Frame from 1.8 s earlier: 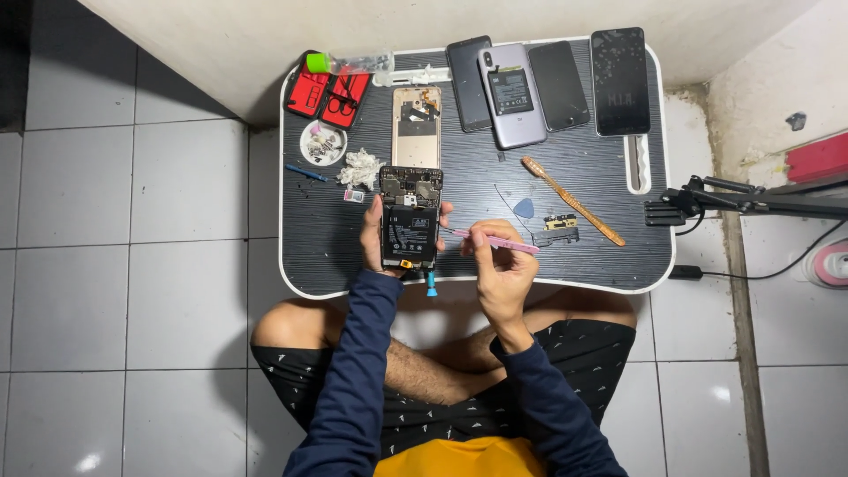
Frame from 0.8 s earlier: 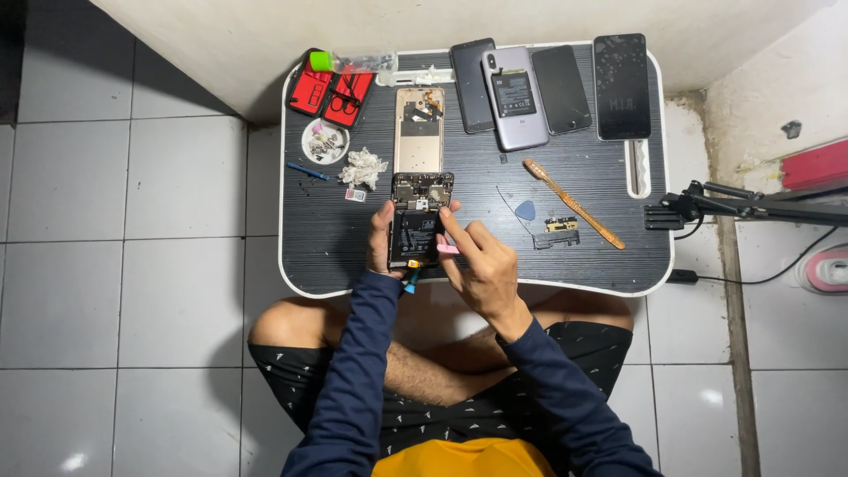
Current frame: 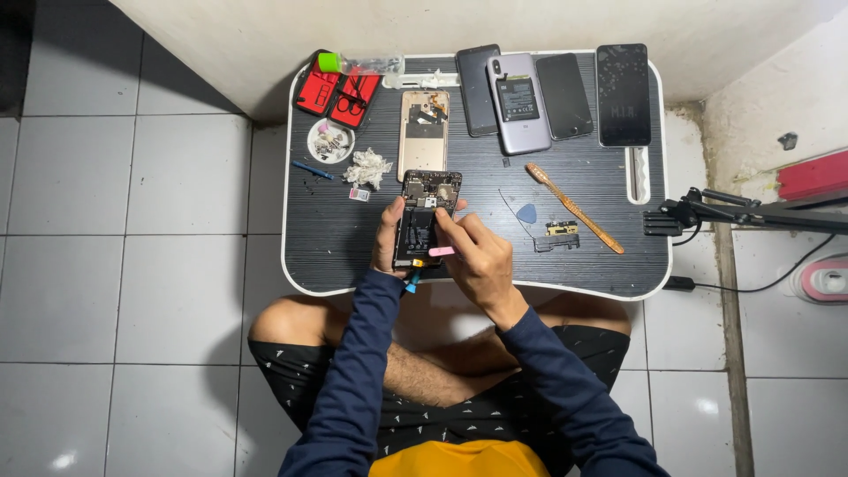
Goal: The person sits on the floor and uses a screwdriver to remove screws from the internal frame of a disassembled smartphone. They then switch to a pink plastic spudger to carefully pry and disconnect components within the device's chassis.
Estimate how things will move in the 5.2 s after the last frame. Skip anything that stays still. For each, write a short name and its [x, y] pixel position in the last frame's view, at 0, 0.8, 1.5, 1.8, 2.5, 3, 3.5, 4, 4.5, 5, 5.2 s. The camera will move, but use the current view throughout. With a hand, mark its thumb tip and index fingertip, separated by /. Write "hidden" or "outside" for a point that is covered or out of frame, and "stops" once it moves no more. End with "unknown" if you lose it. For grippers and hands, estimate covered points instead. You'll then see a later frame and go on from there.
opened smartphone with exposed battery: [425, 220] [414, 211] [412, 213] [410, 213] [410, 208] [411, 212] [411, 213] [415, 211] [412, 212] [402, 210] [401, 208]
pink tweezer-like prying tool: [443, 250] [457, 262] [432, 257] [431, 261] [430, 268] [423, 255] [426, 248] [416, 242] [413, 239] [450, 247] [449, 252]
left hand: [405, 198]/[437, 203] [383, 184]/[440, 183] [378, 184]/[436, 179] [377, 191]/[441, 190] [382, 188]/[432, 186] [377, 196]/[434, 198] [382, 202]/[430, 200] [392, 201]/[430, 206] [387, 200]/[428, 200] [368, 192]/[419, 188] [365, 192]/[417, 186]
right hand: [443, 228]/[438, 217] [437, 256]/[440, 248] [433, 254]/[434, 243] [431, 255]/[433, 238] [426, 253]/[433, 237] [402, 259]/[418, 240] [408, 263]/[430, 220] [405, 266]/[426, 205] [405, 266]/[424, 201] [455, 255]/[451, 254] [455, 259]/[446, 255]

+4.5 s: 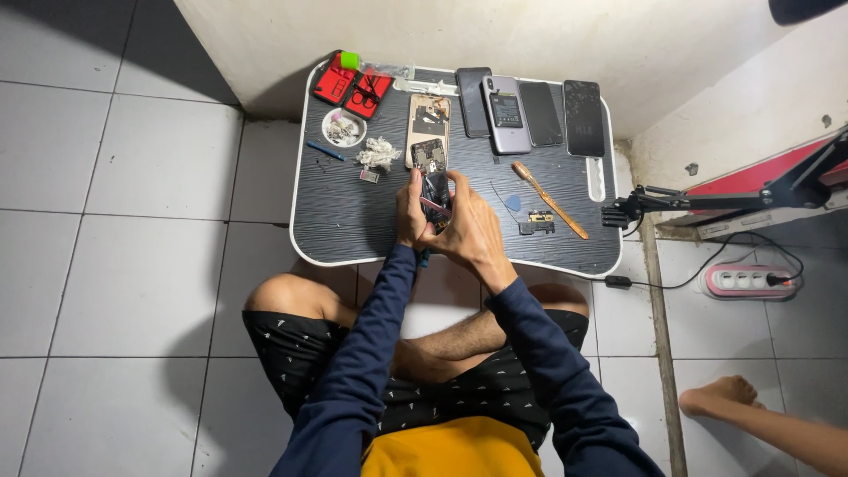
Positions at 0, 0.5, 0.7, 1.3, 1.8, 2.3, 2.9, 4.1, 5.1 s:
opened smartphone with exposed battery: [432, 184] [420, 184] [419, 183] [416, 182] [416, 181] [417, 181] [417, 181] [416, 177] [429, 176]
pink tweezer-like prying tool: [435, 205] [467, 213] [464, 219] [501, 212] [487, 213] [488, 212] [483, 207] [487, 216] [490, 216]
left hand: [414, 171]/[445, 176] [393, 166]/[436, 167] [390, 165]/[434, 165] [387, 163]/[435, 163] [390, 163]/[433, 162] [390, 164]/[432, 162] [390, 163]/[434, 163] [388, 160]/[435, 160] [400, 157]/[447, 159]
right hand: [426, 228]/[446, 173] [471, 219]/[466, 220] [470, 224]/[461, 222] [513, 201]/[505, 201] [489, 211]/[487, 205] [485, 205]/[483, 207] [480, 201]/[476, 204] [477, 208]/[475, 208] [486, 213]/[484, 211]

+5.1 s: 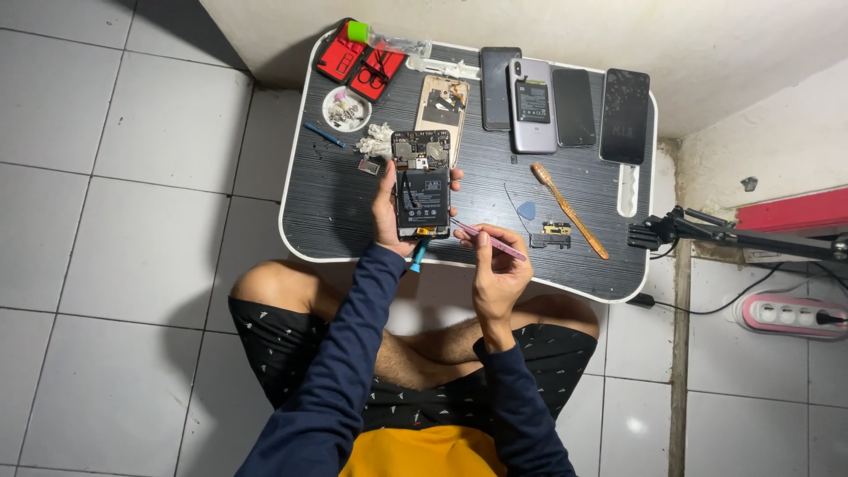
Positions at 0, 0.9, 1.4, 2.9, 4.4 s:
pink tweezer-like prying tool: [488, 238] [487, 245] [490, 235] [489, 218] [490, 224]
left hand: [391, 160]/[447, 166] [386, 162]/[449, 173] [390, 156]/[456, 170] [399, 160]/[460, 174] [403, 159]/[465, 185]
right hand: [482, 235]/[482, 231] [474, 239]/[474, 234] [481, 229]/[477, 222] [479, 212]/[466, 206] [481, 215]/[466, 210]

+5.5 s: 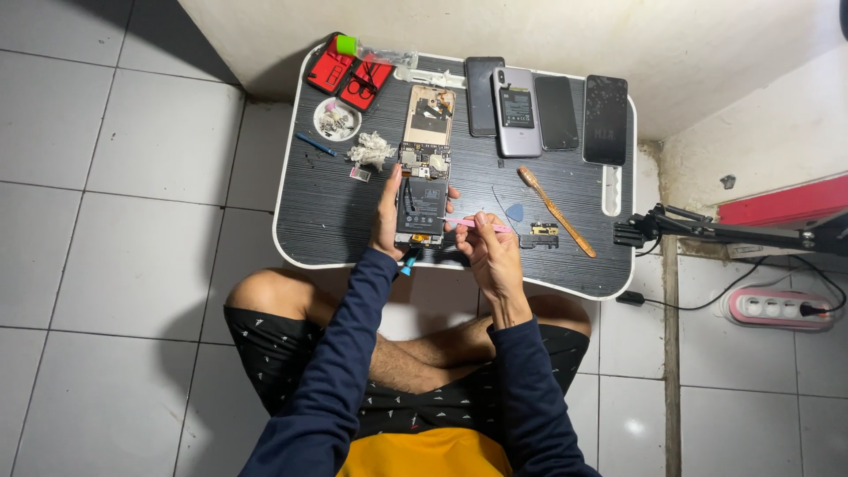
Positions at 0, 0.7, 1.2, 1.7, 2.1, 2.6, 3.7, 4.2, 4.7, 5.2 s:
pink tweezer-like prying tool: [476, 224] [474, 225] [470, 231] [468, 235] [463, 241] [459, 229] [459, 221] [450, 218] [450, 212] [448, 221]
right hand: [480, 214]/[469, 221] [473, 215]/[461, 222] [473, 220]/[461, 231] [471, 225]/[457, 232] [470, 237]/[458, 233] [464, 228]/[456, 236] [453, 223]/[453, 224] [448, 218]/[449, 222] [450, 215]/[450, 218] [447, 223]/[447, 227]

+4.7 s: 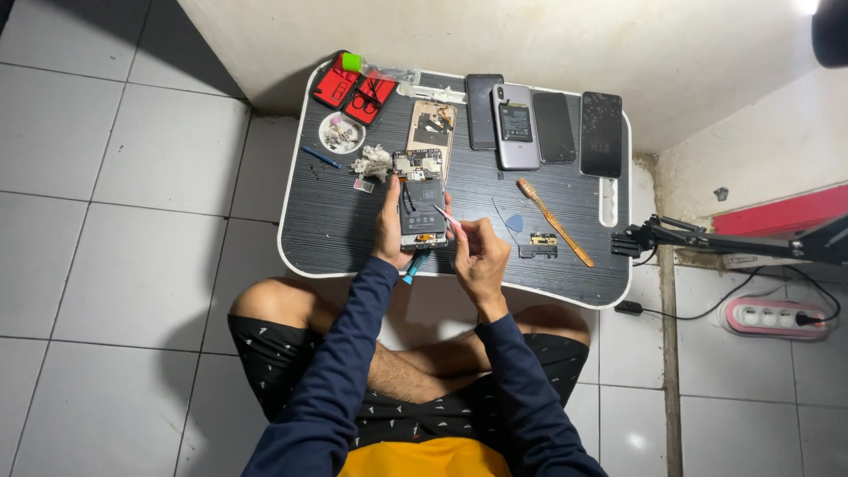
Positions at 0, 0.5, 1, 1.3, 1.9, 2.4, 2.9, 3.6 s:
opened smartphone with exposed battery: [420, 200] [418, 206] [422, 210] [424, 216] [428, 219] [414, 208] stops
pink tweezer-like prying tool: [453, 223] [451, 232] [454, 237] [455, 244] [459, 248] [499, 257] [492, 206] [481, 190]
left hand: [395, 174]/[445, 187] [399, 178]/[443, 196] [405, 181]/[447, 200] [408, 182]/[450, 206] [415, 182]/[454, 210] [399, 177]/[442, 202] [395, 178]/[437, 199] [388, 179]/[437, 194]
right hand: [454, 225]/[454, 228] [451, 232]/[451, 236] [458, 241]/[456, 242] [458, 247]/[457, 248] [463, 252]/[461, 251] [496, 257]/[495, 255] [492, 206]/[500, 209] [517, 227]/[531, 220]

